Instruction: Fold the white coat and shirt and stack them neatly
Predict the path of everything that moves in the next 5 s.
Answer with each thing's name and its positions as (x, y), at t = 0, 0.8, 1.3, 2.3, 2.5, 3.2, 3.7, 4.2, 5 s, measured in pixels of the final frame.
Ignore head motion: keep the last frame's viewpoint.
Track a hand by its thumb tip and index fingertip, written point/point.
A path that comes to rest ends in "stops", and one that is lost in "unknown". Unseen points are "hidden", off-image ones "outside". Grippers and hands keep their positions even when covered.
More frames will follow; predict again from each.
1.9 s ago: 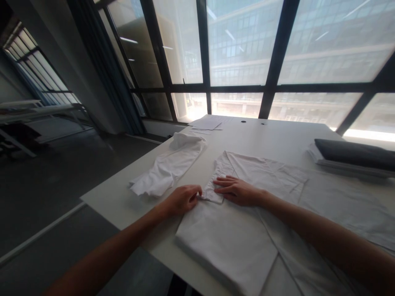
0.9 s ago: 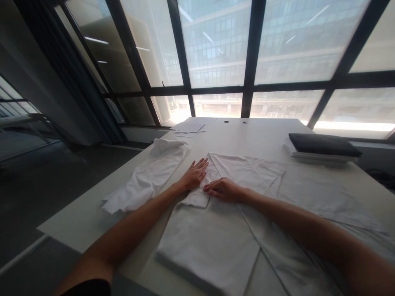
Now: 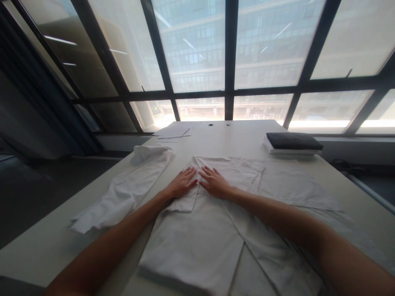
left hand: (197, 180)/(198, 170) (191, 175)/(192, 167) (196, 182)/(199, 172) (195, 184)/(198, 174) (193, 194)/(196, 178) (180, 195)/(191, 185) (187, 198)/(194, 186) (187, 196)/(192, 182) (186, 191)/(189, 179)
right hand: (199, 183)/(198, 172) (197, 191)/(192, 185) stops

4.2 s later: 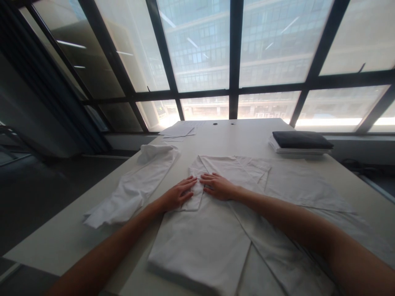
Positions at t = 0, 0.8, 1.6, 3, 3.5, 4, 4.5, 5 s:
left hand: (193, 194)/(198, 180) (192, 189)/(195, 177) (193, 191)/(197, 179) (192, 171)/(194, 166) (197, 178)/(199, 169) stops

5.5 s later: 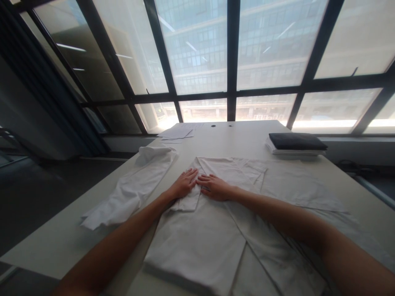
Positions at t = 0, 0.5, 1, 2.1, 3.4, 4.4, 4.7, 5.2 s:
white long-sleeved coat: (246, 210) (242, 213) (241, 212) (240, 201) (243, 206) (240, 205) stops
left hand: (196, 181)/(199, 172) (199, 169)/(198, 162) (211, 161)/(210, 157) (205, 150)/(202, 150) (192, 172)/(194, 173) (210, 171)/(208, 163) (194, 163)/(191, 158) (212, 171)/(212, 164)
right hand: (200, 192)/(194, 183) (248, 163)/(245, 154) (268, 162)/(265, 158) (288, 149)/(288, 149) (302, 179)/(303, 182) (233, 172)/(231, 164) (235, 173)/(232, 165) (244, 173)/(241, 164)

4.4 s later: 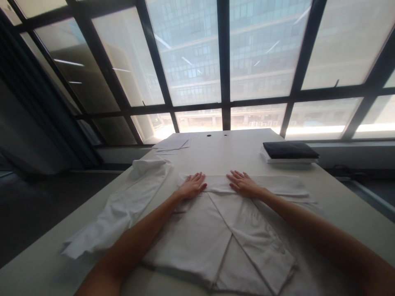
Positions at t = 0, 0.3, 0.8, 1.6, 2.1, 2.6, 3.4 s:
left hand: (206, 183)/(204, 174) (190, 174)/(187, 169) (208, 183)/(209, 175) (208, 182)/(208, 174) (208, 182)/(208, 174) (200, 178)/(199, 172) unknown
right hand: (230, 184)/(227, 175) (231, 184)/(229, 176) (240, 184)/(238, 175) (303, 176)/(300, 172) (276, 186)/(273, 177) (279, 187)/(275, 178) (280, 187)/(276, 178)

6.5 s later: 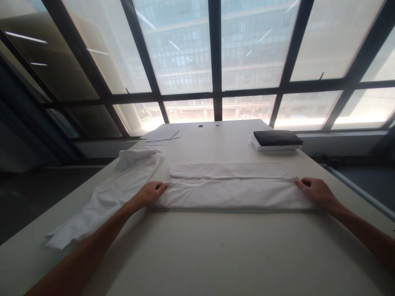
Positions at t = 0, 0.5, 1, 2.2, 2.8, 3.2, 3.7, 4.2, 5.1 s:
left hand: (170, 185)/(160, 193) (172, 184)/(167, 185) (229, 186)/(232, 175) (231, 192)/(232, 178) (177, 194)/(173, 183) (209, 171)/(204, 163) (224, 179)/(225, 169) (225, 178)/(227, 170) (222, 174)/(220, 167)
right hand: (295, 181)/(300, 189) (298, 180)/(301, 181) (232, 185)/(231, 172) (233, 174)/(234, 165) (234, 175)/(234, 166) (234, 175)/(234, 167) (223, 171)/(223, 165) (233, 169)/(234, 161) (269, 165)/(271, 160)

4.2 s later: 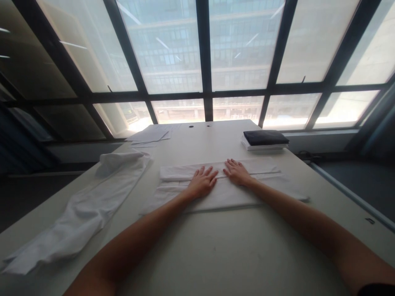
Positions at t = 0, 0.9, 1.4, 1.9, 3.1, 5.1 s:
left hand: (217, 179)/(218, 172) (213, 176)/(212, 168) (179, 172)/(174, 167) (175, 170)/(168, 167) (204, 184)/(203, 174) unknown
right hand: (224, 170)/(225, 162) (259, 164)/(261, 160) (260, 164)/(261, 160) (260, 165)/(260, 161) (261, 165)/(261, 161) (278, 171)/(278, 169)

